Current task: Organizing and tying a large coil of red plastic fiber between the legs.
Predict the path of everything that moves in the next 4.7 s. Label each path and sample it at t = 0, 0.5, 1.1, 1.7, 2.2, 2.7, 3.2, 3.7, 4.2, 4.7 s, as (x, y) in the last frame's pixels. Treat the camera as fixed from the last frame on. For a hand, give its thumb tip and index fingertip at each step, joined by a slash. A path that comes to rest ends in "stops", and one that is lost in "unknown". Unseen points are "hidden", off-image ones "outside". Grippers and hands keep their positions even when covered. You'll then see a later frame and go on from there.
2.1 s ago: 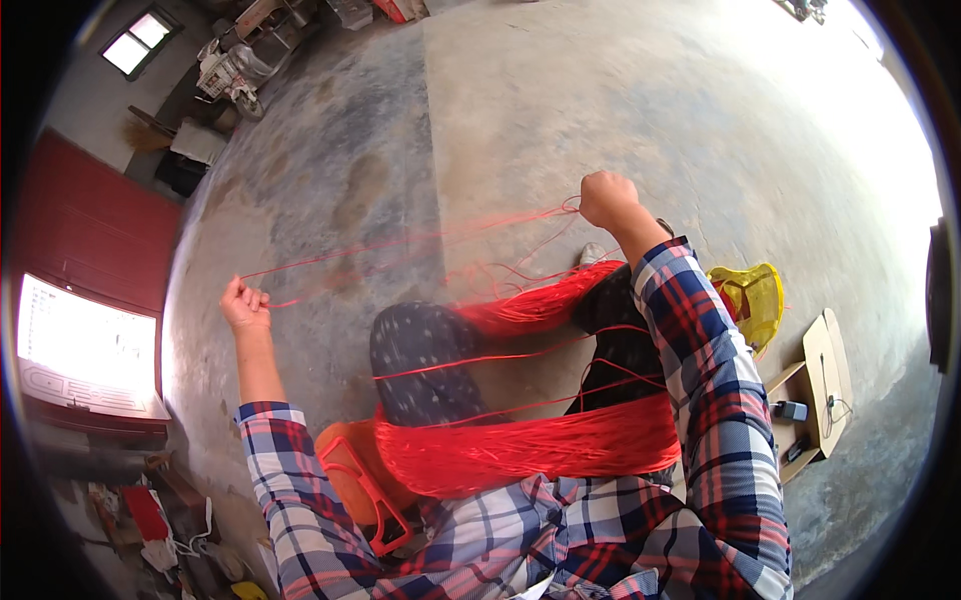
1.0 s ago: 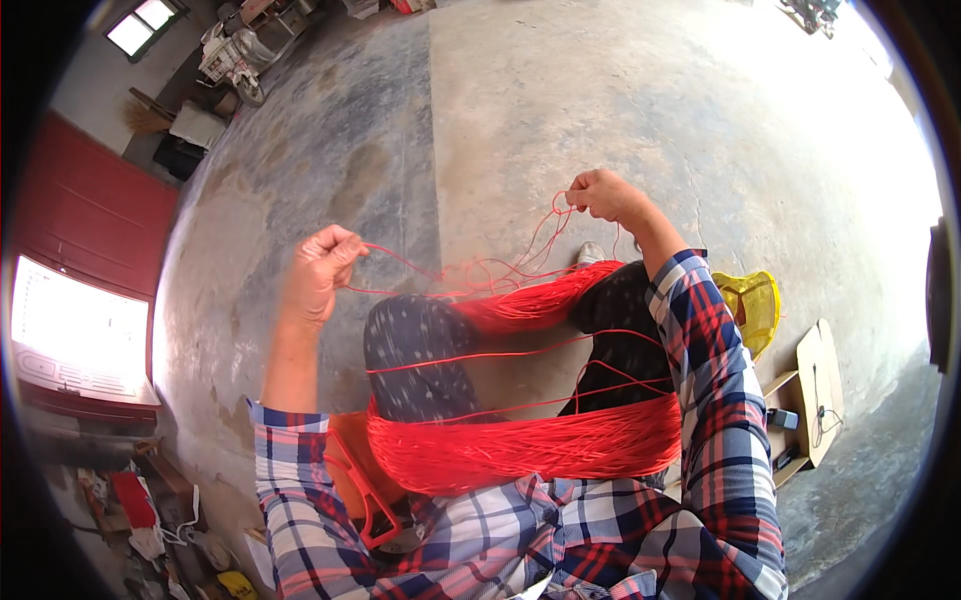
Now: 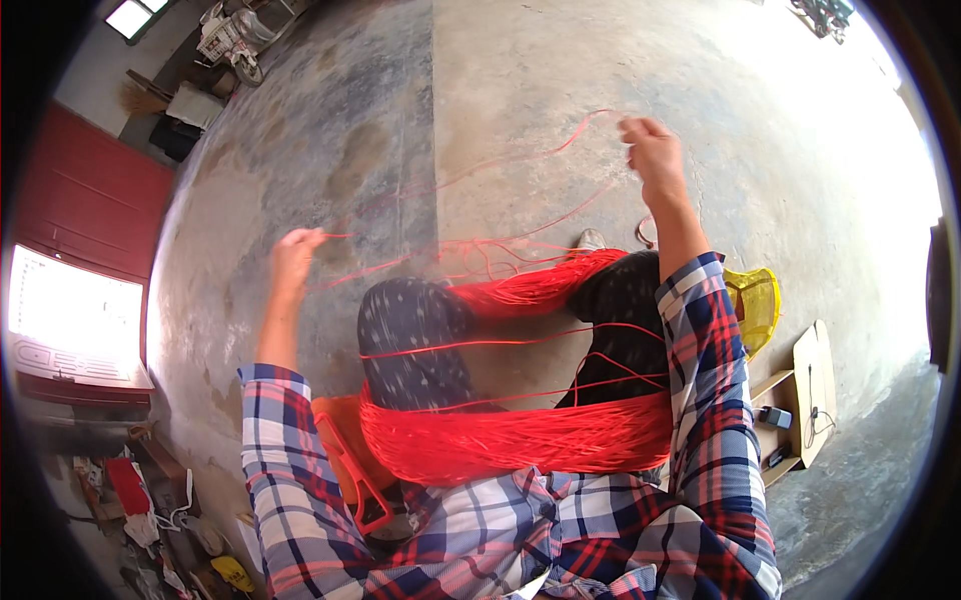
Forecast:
thin red plastic fiber strand: (480, 168) (491, 162) (489, 195) (483, 205) (511, 172) (491, 167) (474, 210) (529, 186) (473, 228) (507, 195)
left hand: (323, 232)/(324, 237) (410, 196)/(413, 203) (471, 197)/(469, 204) (456, 205)/(453, 214) (369, 231)/(369, 240) (411, 197)/(411, 208) (476, 209)/(475, 217) (447, 229)/(441, 240) (468, 223)/(464, 237) (268, 522)/(253, 478)
right hand: (628, 121)/(623, 124) (582, 140)/(573, 147) (504, 189)/(500, 206) (509, 176)/(513, 169) (637, 120)/(629, 125) (572, 138)/(564, 148) (487, 197)/(488, 203) (612, 141)/(621, 145) (488, 202)/(486, 208) (492, 200)/(497, 223)

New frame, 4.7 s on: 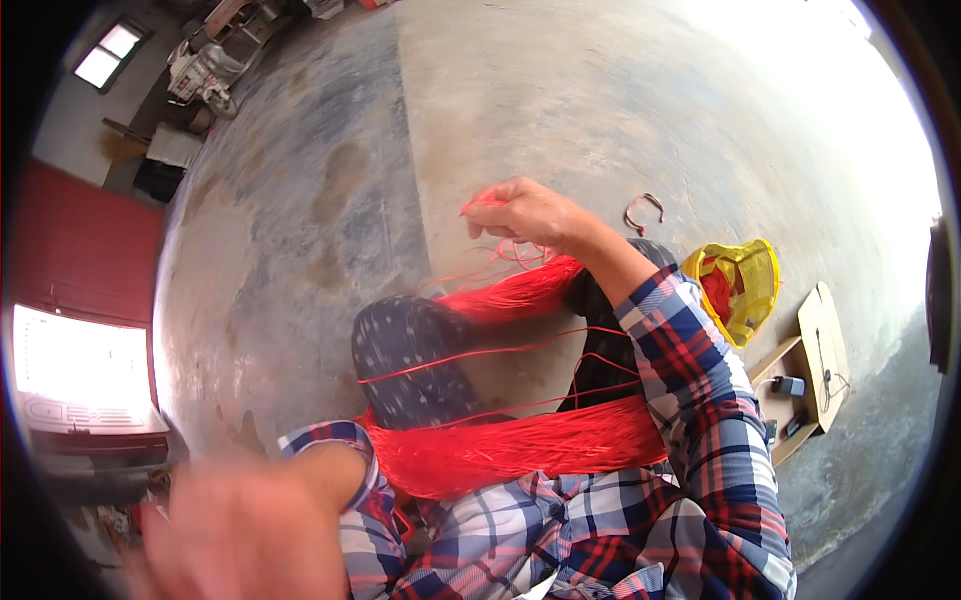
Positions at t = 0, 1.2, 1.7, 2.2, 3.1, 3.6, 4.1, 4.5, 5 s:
thin red plastic fiber strand: (480, 207) (467, 223) (469, 251) (463, 254) (454, 244) (453, 248) (460, 254) (460, 247) (453, 251)
left hand: (279, 547)/(262, 512) (461, 246)/(470, 252) (466, 267)/(464, 269) (460, 267)/(460, 268) (445, 250)/(439, 248) (443, 252)/(439, 253) (446, 255)/(444, 253) (451, 252)/(448, 246) (447, 255)/(440, 250)
right hand: (466, 214)/(475, 235) (477, 200)/(482, 215) (475, 230)/(473, 239) (475, 249)/(473, 252) (464, 237)/(468, 244) (469, 253)/(467, 245) stops

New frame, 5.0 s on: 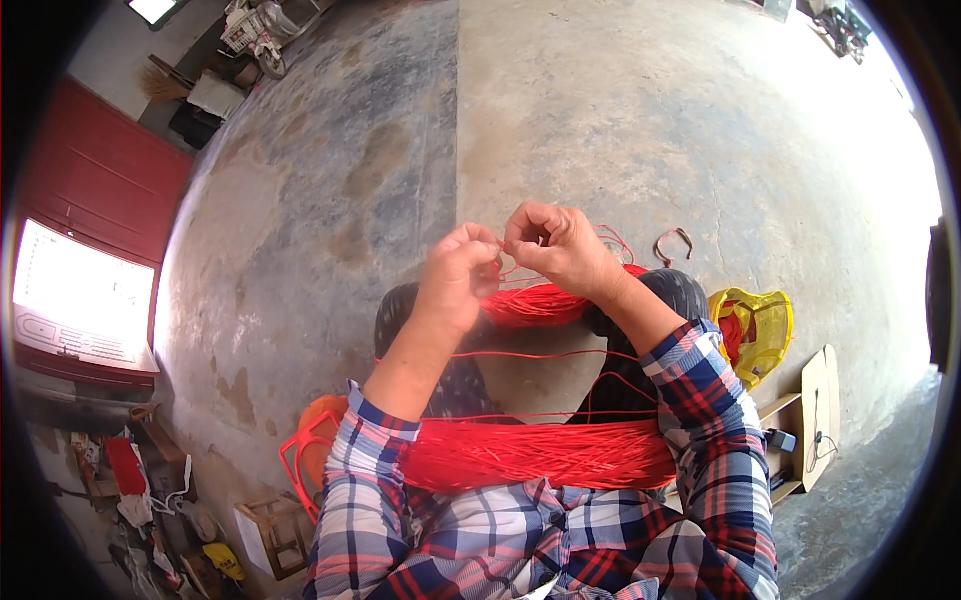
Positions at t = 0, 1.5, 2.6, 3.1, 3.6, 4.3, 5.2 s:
thin red plastic fiber strand: (502, 247) (511, 253) (530, 265) (526, 243) (543, 246) (522, 228) (525, 222)
left hand: (494, 250)/(488, 244) (502, 247)/(500, 251) (507, 257)/(512, 255) (511, 235)/(513, 241) (518, 263)/(517, 259) (542, 477)/(563, 494) (588, 462)/(603, 469)
right hand: (517, 251)/(518, 247) (524, 249)/(523, 249) (542, 219)/(542, 218) (524, 247)/(528, 252) (545, 206)/(541, 226) (517, 219)/(519, 241) (509, 220)/(512, 244)

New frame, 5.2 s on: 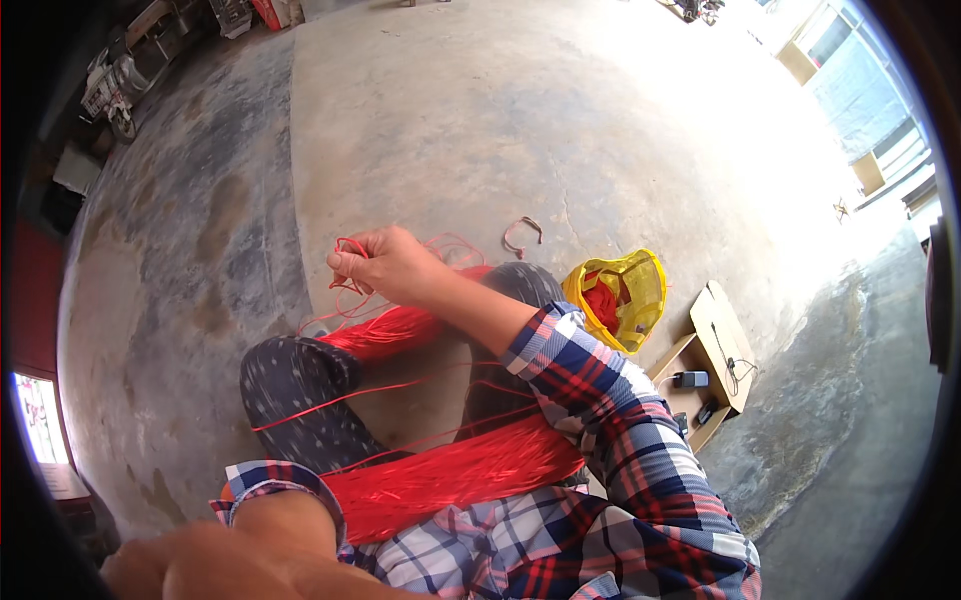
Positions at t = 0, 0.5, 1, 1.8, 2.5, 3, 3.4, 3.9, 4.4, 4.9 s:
thin red plastic fiber strand: (345, 255) (343, 257) (334, 257) (355, 266) (331, 266) (343, 254) (288, 233) (314, 250) (364, 288) (272, 207)
left hand: (409, 537)/(437, 535) (381, 540)/(397, 535) (335, 524)/(338, 512) (343, 262)/(339, 276) (293, 258)/(305, 263) (326, 289)/(342, 273) (263, 223)/(275, 182) (344, 276)/(308, 215) (372, 341)/(381, 270) (320, 227)/(308, 174)
right hand: (328, 258)/(339, 281) (327, 260)/(340, 282) (322, 264)/(334, 283) (343, 289)/(359, 280) (351, 282)/(358, 275) (345, 242)/(353, 269) (334, 269)/(343, 289) (336, 251)/(353, 278) (356, 218)/(364, 252) (342, 236)/(355, 267)

